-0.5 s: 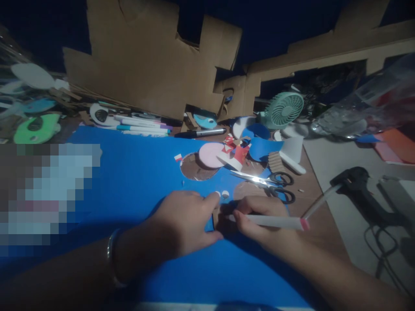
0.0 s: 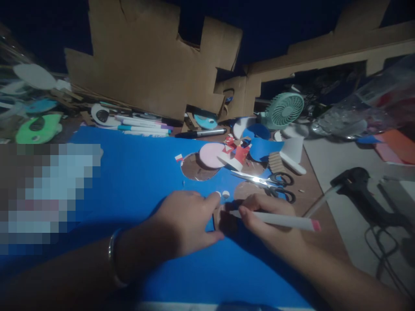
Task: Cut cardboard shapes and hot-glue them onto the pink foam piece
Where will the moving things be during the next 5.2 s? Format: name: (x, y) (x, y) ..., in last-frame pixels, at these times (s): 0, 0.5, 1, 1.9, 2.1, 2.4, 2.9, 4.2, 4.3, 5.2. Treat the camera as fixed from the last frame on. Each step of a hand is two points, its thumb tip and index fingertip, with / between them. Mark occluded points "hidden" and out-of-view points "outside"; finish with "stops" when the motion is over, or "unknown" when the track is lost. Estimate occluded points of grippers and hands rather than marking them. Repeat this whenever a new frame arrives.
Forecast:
white marker with pink end: (276, 220) (264, 227) (278, 220) (300, 229) (296, 232) (286, 223) (279, 230) hidden hidden hidden
pink marker cap: hidden hidden hidden (219, 199) (226, 207) (226, 218) (242, 240) (142, 162) stops
small cardboard piece with pink outline: (224, 220) (221, 220) (225, 220) (225, 219) (225, 219) hidden hidden (259, 117) (255, 129) (246, 135)
small mint-green fan: (285, 109) (285, 109) (285, 109) (285, 109) (285, 109) (285, 109) (285, 109) (285, 109) (285, 109) (271, 110)
left hand: (223, 233)/(213, 214) (220, 230)/(214, 212) (223, 233)/(212, 212) (217, 199)/(223, 202) (222, 207)/(230, 204) (222, 218)/(220, 217) (227, 231)/(226, 242) unknown
right hand: (241, 208)/(250, 224) (233, 218)/(239, 231) (243, 206)/(252, 225) (260, 217)/(263, 215) (256, 221)/(257, 219) (253, 220)/(253, 223) (251, 248)/(253, 246) unknown

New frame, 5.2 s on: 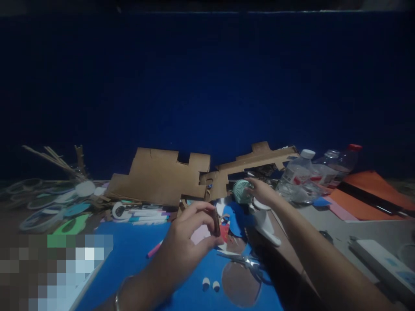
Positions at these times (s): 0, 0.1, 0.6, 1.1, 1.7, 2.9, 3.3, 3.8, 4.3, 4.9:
small cardboard piece with pink outline: (216, 224) (217, 224) (215, 219) (214, 219) (218, 224) (219, 227) (220, 224) (224, 229) (223, 231) (216, 219)
left hand: (220, 236)/(214, 238) (221, 237)/(216, 239) (215, 228)/(213, 232) (215, 229)/(214, 230) (213, 231)/(216, 235) (208, 232)/(213, 247) (210, 243)/(221, 245) (209, 241)/(213, 256) (207, 235)/(209, 253) (204, 220)/(205, 232)
right hand: (247, 188)/(244, 179) (245, 189)/(243, 182) (224, 222)/(217, 222) (225, 231)/(216, 227) (228, 233)/(220, 234) (226, 234)/(231, 241) (221, 227)/(226, 243) (229, 233)/(229, 253) (235, 236)/(232, 256) (249, 233)/(237, 255)

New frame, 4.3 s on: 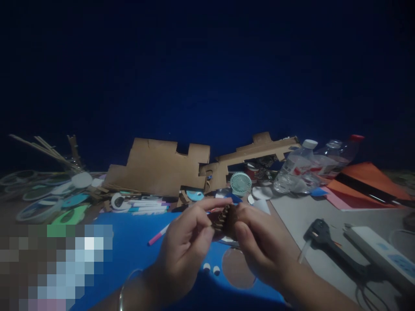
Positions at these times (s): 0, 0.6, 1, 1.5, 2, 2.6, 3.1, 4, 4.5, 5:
small cardboard piece with pink outline: (223, 219) (216, 208) (190, 187) (199, 205) (219, 212) (213, 212) (216, 216) (222, 217) (220, 223) (218, 244)
thin plain cardboard liner: hidden (240, 218) (222, 230) (211, 238) stops
left hand: (208, 224)/(211, 241) (205, 209)/(206, 221) (181, 183)/(180, 193) (207, 199)/(200, 199) (219, 240)/(219, 191) (216, 226)/(213, 189) (216, 226)/(220, 193) (219, 231)/(226, 203) (217, 225)/(216, 243) (211, 228)/(211, 252)
right hand: (237, 224)/(234, 244) (252, 221)/(239, 243) (222, 228)/(226, 238) (217, 212)/(220, 218) (223, 204)/(230, 213) (228, 227)/(220, 230) (222, 218)/(221, 227) (227, 212)/(229, 232) (221, 229)/(228, 249) (222, 233)/(232, 264)

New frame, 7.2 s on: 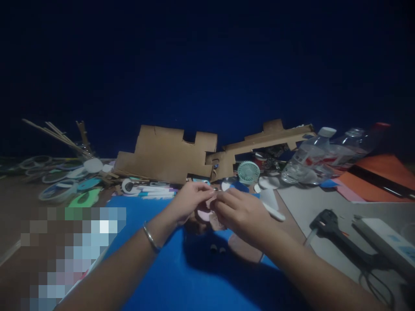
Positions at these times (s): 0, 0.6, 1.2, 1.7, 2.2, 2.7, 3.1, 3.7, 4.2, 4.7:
small cardboard piece with pink outline: (211, 200) (212, 191) (209, 188) (206, 184) (205, 186) (208, 185) (204, 184) (202, 182) (209, 193) (207, 192)
black-handled scissors: (251, 233) (249, 231) (267, 230) (250, 228) (223, 209) stops
left hand: (219, 192)/(217, 197) (212, 190)/(211, 183) (211, 189)/(210, 181) (212, 183)/(209, 181) (208, 182)/(204, 186) (210, 183)/(206, 187) (211, 182)/(206, 187) (209, 181)/(205, 185) (213, 185)/(209, 190) (212, 184)/(206, 190)
right hand: (220, 210)/(214, 209) (271, 236)/(260, 229) (287, 237)/(277, 228) (237, 232)/(237, 227) (209, 219)/(215, 226) (212, 218)/(220, 228) (212, 217)/(222, 228) (214, 218)/(225, 227) (215, 221)/(225, 225) (213, 221)/(229, 226)

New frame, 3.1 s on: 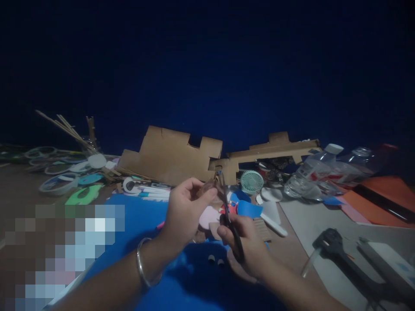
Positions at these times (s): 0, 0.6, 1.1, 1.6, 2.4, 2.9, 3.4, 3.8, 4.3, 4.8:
small cardboard piece with pink outline: (210, 190) (208, 188) (214, 200) (213, 198) (213, 203) (215, 197) (218, 201) (217, 201) (217, 201) (214, 199)
left hand: (217, 189)/(212, 193) (215, 187)/(210, 191) (219, 192)/(214, 196) (219, 191)/(212, 196) (221, 197)/(213, 201) (220, 190)/(219, 199) (222, 197)/(222, 205) (223, 197)/(218, 206) (224, 205)/(218, 213) (222, 201)/(219, 208)
right hand: (216, 226)/(224, 237) (217, 226)/(227, 238) (218, 230)/(228, 235) (216, 230)/(232, 236) (215, 234)/(231, 238) (217, 224)/(233, 233) (218, 227)/(223, 230) (219, 227)/(228, 234) (218, 233)/(224, 234) (219, 231)/(230, 234)

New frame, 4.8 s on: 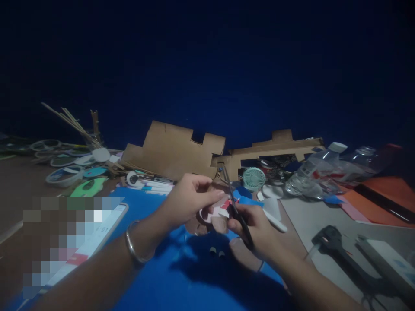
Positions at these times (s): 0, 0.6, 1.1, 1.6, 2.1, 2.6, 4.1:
small cardboard piece with pink outline: (218, 192) (220, 191) (216, 189) (215, 184) (220, 187) (219, 185) (215, 184)
left hand: (226, 194)/(222, 200) (225, 195)/(218, 203) (224, 188)/(218, 198) (219, 182)/(211, 196) (221, 187)/(214, 199) (220, 184)/(215, 195) (221, 186)/(220, 197)

